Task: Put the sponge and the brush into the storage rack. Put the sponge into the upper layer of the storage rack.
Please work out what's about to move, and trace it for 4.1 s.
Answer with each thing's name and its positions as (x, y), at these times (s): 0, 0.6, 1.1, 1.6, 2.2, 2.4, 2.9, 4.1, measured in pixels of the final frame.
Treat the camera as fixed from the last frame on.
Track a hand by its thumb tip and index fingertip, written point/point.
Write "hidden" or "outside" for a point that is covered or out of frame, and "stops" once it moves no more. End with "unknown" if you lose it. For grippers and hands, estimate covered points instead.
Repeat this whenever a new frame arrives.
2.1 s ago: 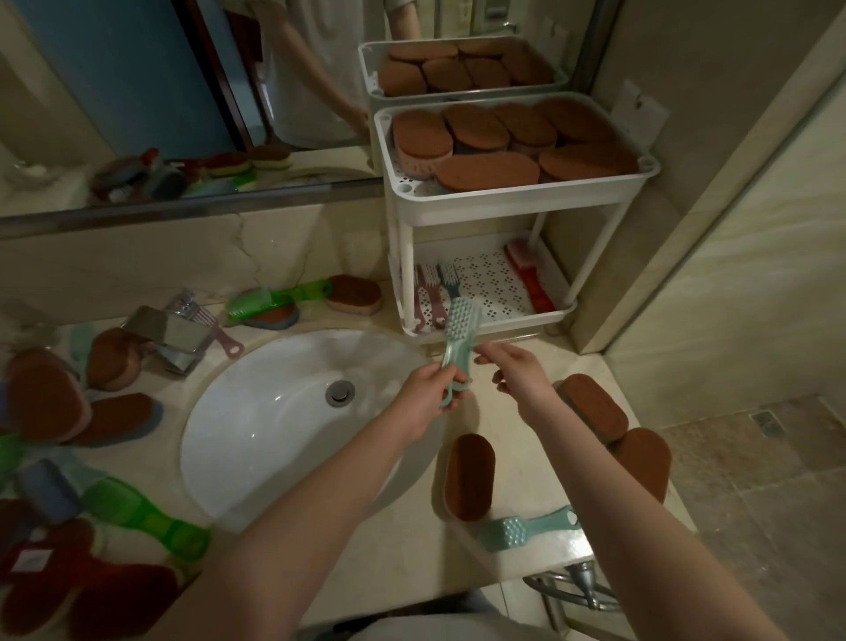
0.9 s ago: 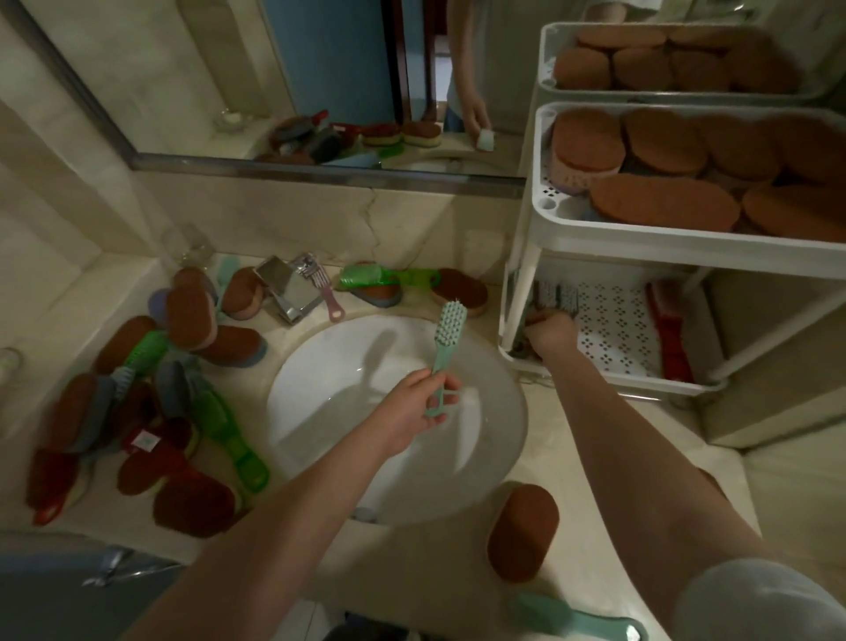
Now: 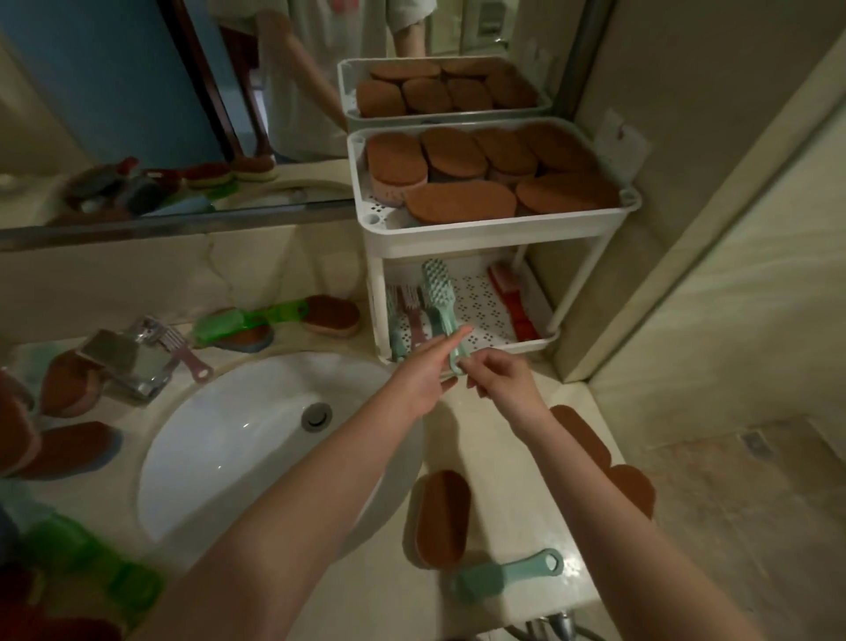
mint green brush: (446, 311) (412, 311) (410, 315) stops
brown and pink oval sponge: (442, 518) (442, 518) (442, 518) (442, 518) (444, 524) (443, 520) (437, 453) (399, 144)
brown and gray oval sponge: (582, 436) (582, 436) (582, 436) (582, 436) (535, 428) (510, 424) (498, 402) (478, 120)
left hand: (472, 329)/(475, 326) (388, 323)/(368, 325) (388, 318)/(379, 324) (432, 399)/(413, 406) (474, 513)/(438, 458) (470, 512)/(439, 458) (450, 432)/(425, 407) (390, 132)/(383, 105)
right hand: (462, 358)/(463, 373) (424, 335)/(428, 341) (422, 336)/(428, 332) (490, 364)/(497, 356) (541, 447)/(546, 413) (515, 441)/(521, 408) (487, 406)/(511, 384) (468, 145)/(506, 125)

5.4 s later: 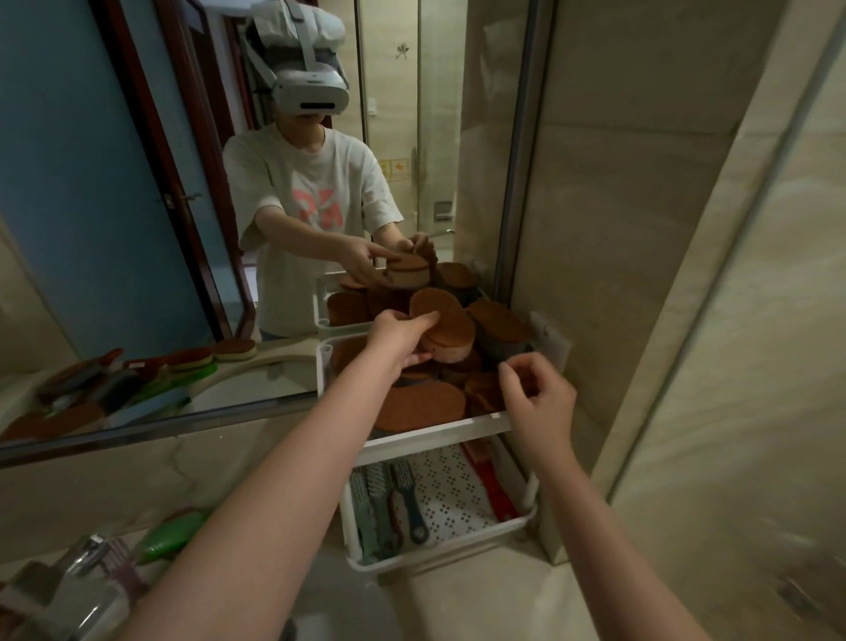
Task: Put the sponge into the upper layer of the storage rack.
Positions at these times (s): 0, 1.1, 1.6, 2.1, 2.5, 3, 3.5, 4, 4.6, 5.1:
brown and pink oval sponge: outside outside outside outside outside outside outside outside (300, 602) (294, 600)
mint green brush: outside outside outside outside outside outside outside outside (420, 505) (400, 498)
left hand: (438, 310)/(414, 315) (424, 390)/(419, 407) (424, 600)/(418, 599) outside outside outside outside (389, 601)/(386, 600) (292, 575)/(294, 576) (288, 575)/(288, 583)
right hand: (504, 364)/(500, 373) (507, 408)/(505, 401) (552, 614)/(565, 585) outside outside outside outside outside (421, 505)/(426, 495) (406, 516)/(413, 501)

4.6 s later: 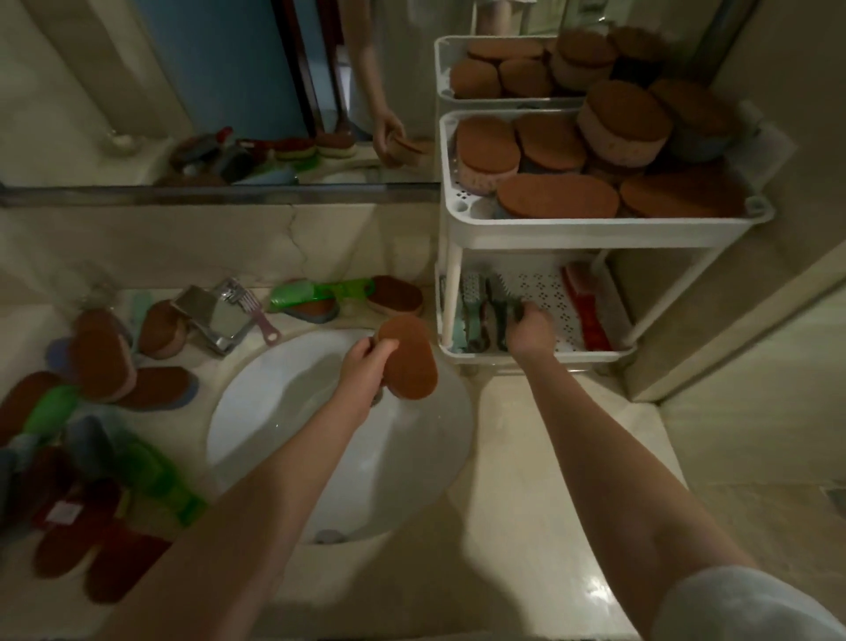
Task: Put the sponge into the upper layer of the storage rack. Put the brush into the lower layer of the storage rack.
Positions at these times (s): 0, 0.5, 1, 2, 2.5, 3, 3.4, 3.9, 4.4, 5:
brown and pink oval sponge: (407, 355) (402, 354) (416, 324) (694, 159) (667, 182) (693, 169) stops
mint green brush: (514, 317) (493, 308) (495, 312) (501, 321) (501, 321) hidden hidden hidden hidden hidden
red brush: (82, 523) (82, 523) (82, 523) (82, 523) (82, 523) (82, 523) (82, 523) (118, 533) (94, 520) (67, 474)
left hand: (395, 340)/(395, 343) (391, 339)/(391, 345) (397, 312)/(391, 310) (604, 183)/(594, 179) (601, 185)/(588, 183) (405, 234)/(408, 231) (170, 402)/(175, 391) (113, 530)/(100, 532) (57, 551)/(49, 574) (34, 480)/(53, 463)
right hand: (515, 317)/(521, 311) (497, 324)/(505, 315) (465, 321)/(464, 316) (708, 188)/(728, 114) (692, 198)/(687, 143) (445, 261)/(450, 232) (223, 425)/(218, 402) (163, 563)/(193, 513) (111, 560)/(136, 537) (58, 511)/(49, 521)

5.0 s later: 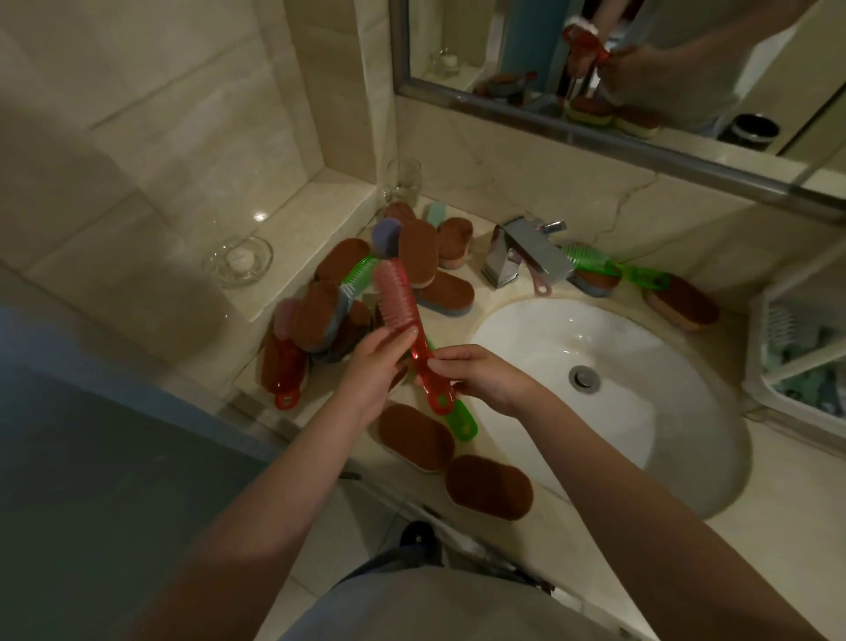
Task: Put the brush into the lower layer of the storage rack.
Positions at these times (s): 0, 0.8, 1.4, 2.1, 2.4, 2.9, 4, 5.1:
red brush: (412, 336) (381, 344) (392, 329) (551, 323) (685, 373) (841, 435) outside outside
bright green brush: (451, 403) (445, 375) (454, 323) (631, 319) (802, 395) outside outside outside
left hand: (416, 331)/(421, 324) (382, 334)/(387, 329) (392, 318)/(397, 315) (567, 317)/(574, 314) (707, 374)/(716, 377) outside outside outside
right hand: (425, 365)/(412, 368) (467, 402)/(475, 397) (488, 343)/(493, 344) (632, 362)/(644, 369) (781, 445)/(798, 453) outside outside outside

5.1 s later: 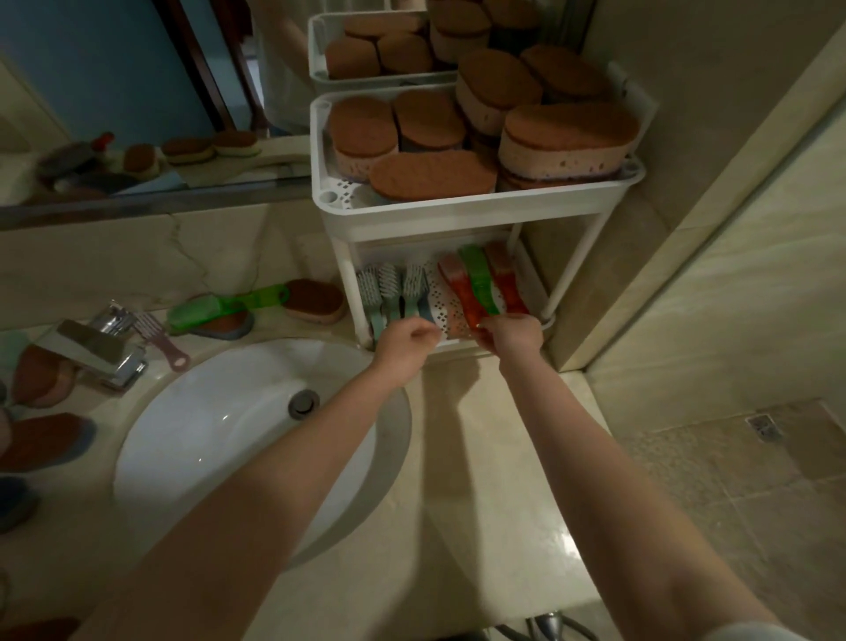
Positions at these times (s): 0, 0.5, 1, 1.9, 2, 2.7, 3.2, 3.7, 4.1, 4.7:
brown and yellow oval sponge: outside outside outside outside outside outside (47, 413) (205, 149) (266, 86) (358, 86)
brown and yellow oval sponge: outside outside outside outside outside (142, 618) (165, 375) (327, 110) (426, 67) (423, 89)
left hand: (438, 328)/(440, 331) (429, 332)/(432, 333) (413, 339)/(419, 340) (49, 513)/(57, 507) (16, 571)/(19, 556) outside/(41, 597) (79, 444)/(39, 384) (244, 157)/(180, 130) (288, 39)/(243, 65) (333, 42)/(315, 71)
right hand: (479, 328)/(488, 323) (493, 320)/(493, 317) (488, 320)/(490, 320) (111, 541)/(134, 519) (77, 618)/(100, 575) outside/(112, 594) (128, 418)/(163, 354) (279, 92)/(334, 56) (384, 36)/(444, 15) (433, 72)/(436, 89)

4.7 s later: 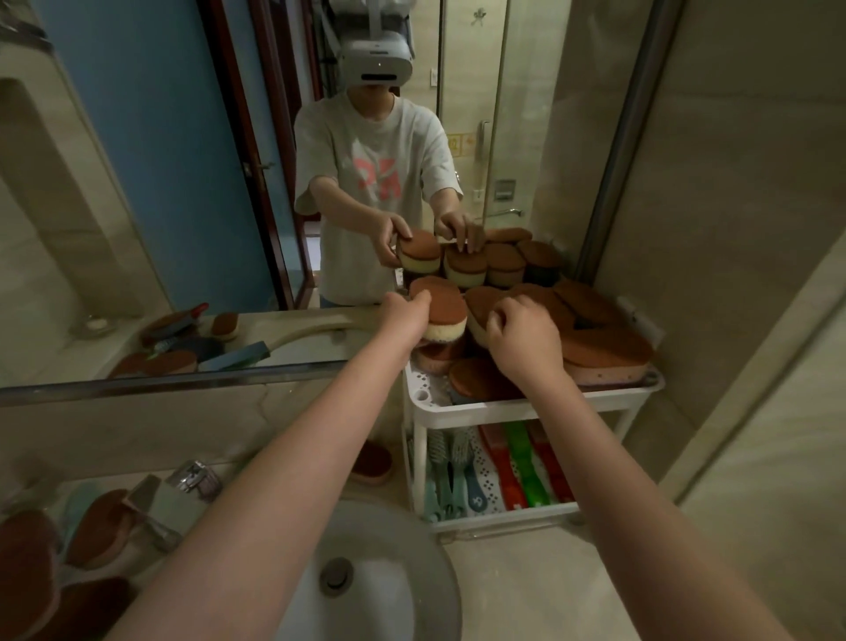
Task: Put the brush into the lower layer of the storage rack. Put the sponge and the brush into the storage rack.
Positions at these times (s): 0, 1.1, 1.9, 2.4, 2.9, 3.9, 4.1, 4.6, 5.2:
bright green brush: hidden hidden (290, 464) (286, 470) (280, 427) (329, 431) (367, 478) (483, 486) (522, 468)
brown and blue oval sponge: (277, 483) (277, 483) (277, 483) (271, 483) (269, 473) (270, 465) (298, 480) (361, 480) (427, 526)
left hand: (426, 287)/(405, 297) (403, 299)/(407, 323) (277, 487)/(274, 500) (288, 478)/(283, 495) (289, 465)/(279, 497) (285, 481)/(280, 494) (311, 502)/(303, 512) (378, 503)/(370, 505) (441, 562)/(428, 537)
right hand: (497, 309)/(496, 316) (435, 338)/(444, 323) (316, 474)/(327, 458) (308, 458)/(308, 451) (305, 449)/(306, 433) (323, 496)/(340, 472) (364, 545)/(377, 518) (474, 558)/(489, 551) (515, 522)/(541, 510)

